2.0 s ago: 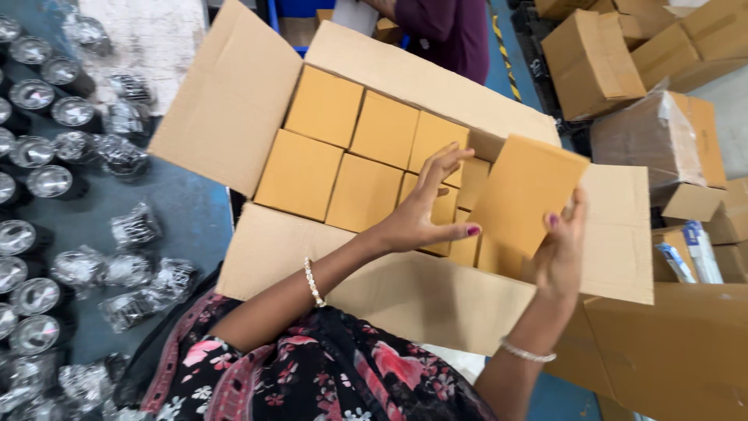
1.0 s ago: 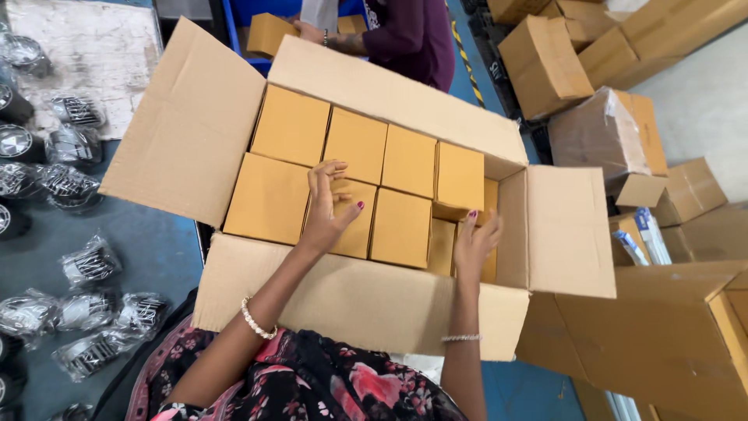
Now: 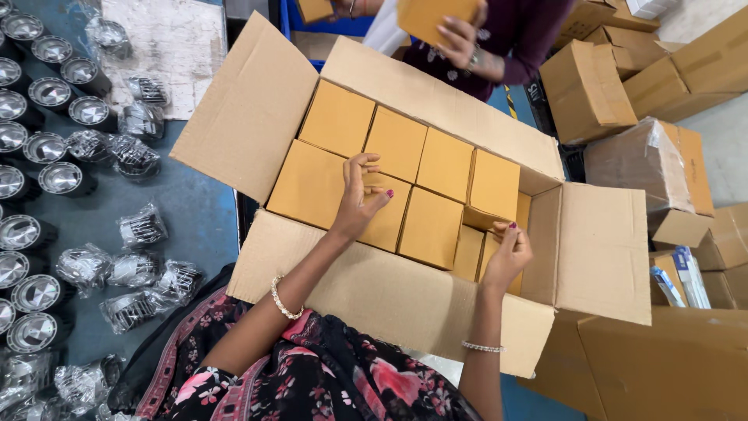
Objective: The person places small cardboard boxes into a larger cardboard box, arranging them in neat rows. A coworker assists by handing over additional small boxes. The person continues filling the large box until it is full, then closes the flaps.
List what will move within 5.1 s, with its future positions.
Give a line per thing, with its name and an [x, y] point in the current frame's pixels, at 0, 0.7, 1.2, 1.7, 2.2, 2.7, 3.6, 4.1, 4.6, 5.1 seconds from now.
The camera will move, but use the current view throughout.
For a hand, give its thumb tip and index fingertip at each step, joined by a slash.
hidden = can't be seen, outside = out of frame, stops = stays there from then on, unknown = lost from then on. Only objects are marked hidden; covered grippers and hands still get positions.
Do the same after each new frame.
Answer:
small yellow-brown cardboard box: [438, 18] [515, 141] [469, 251] [469, 234] [494, 243] [494, 238] [492, 235] [478, 238] [488, 233] [488, 233]
small yellow-brown cardboard box: [316, 9] [316, 9] [316, 9] [316, 9] [455, 127] [457, 133] [449, 124] [453, 127] [434, 224] [466, 221]
left hand: [391, 192]/[376, 156] [391, 186]/[375, 148] [438, 295]/[466, 211] [459, 254]/[446, 178] [458, 171]/[465, 86] [435, 165]/[461, 101] [430, 158]/[446, 92] [441, 157]/[420, 83] [375, 224]/[401, 208] [406, 215]/[404, 185]
right hand: [513, 224]/[498, 227] [521, 160]/[553, 149] [468, 275]/[488, 231] [483, 255]/[522, 202] [474, 237]/[502, 208] [480, 227]/[517, 200] [478, 226]/[512, 209] [451, 229]/[491, 211] [495, 251]/[470, 225] [494, 251]/[486, 224]

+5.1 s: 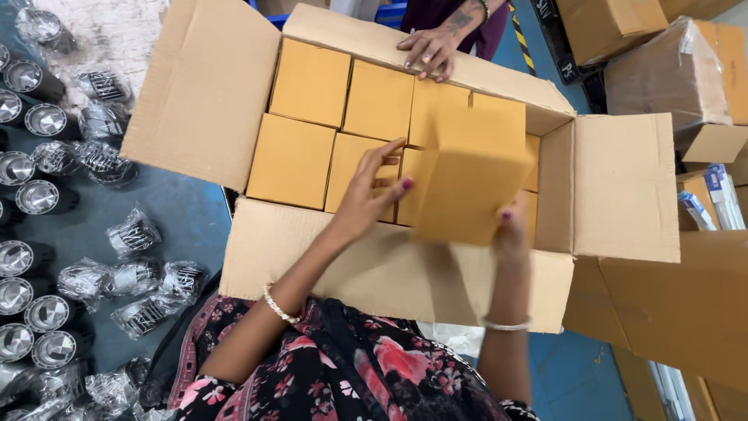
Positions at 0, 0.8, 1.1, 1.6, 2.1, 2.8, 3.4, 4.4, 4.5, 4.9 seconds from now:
small yellow-brown cardboard box: [470, 181] [555, 138] [539, 129] [551, 133] stops
small yellow-brown cardboard box: hidden [403, 12] [403, 12] [426, 96] [590, 158] [542, 199] [554, 195] stops
large cardboard carton with flaps: [403, 158] [403, 158] [403, 158] [403, 158] [403, 158] [403, 158] [418, 143] [440, 145] [441, 147] [422, 144]
left hand: [403, 184]/[398, 150] [407, 211]/[409, 200] [406, 211]/[408, 203] [404, 201]/[405, 175] [398, 198]/[402, 178] [364, 192]/[364, 182] [299, 179]/[277, 144] [318, 172]/[327, 157] [317, 167]/[327, 160] [246, 113]/[284, 133]
right hand: [504, 207]/[494, 178] [540, 130]/[592, 115] [519, 128]/[551, 117] [404, 110]/[450, 73] [538, 172]/[599, 143] [520, 206]/[546, 192] [577, 239]/[565, 219] [604, 266]/[601, 259] [601, 269]/[606, 254] [620, 229]/[599, 220]

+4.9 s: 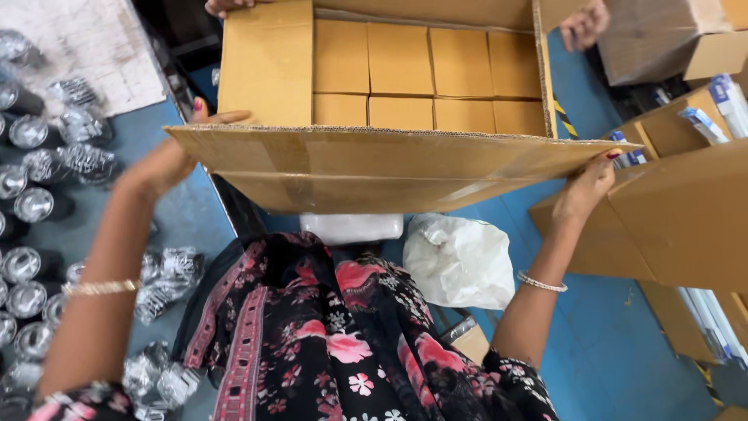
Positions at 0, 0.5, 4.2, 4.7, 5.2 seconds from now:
large cardboard carton with flaps: [386, 103] [361, 109] hidden hidden [276, 172]
left hand: [195, 102]/[244, 117] [80, 129]/[113, 117] unknown
right hand: [612, 155]/[591, 151] [578, 172]/[545, 159] [518, 334]/[521, 334] [473, 292]/[459, 310] [500, 221]/[495, 213]

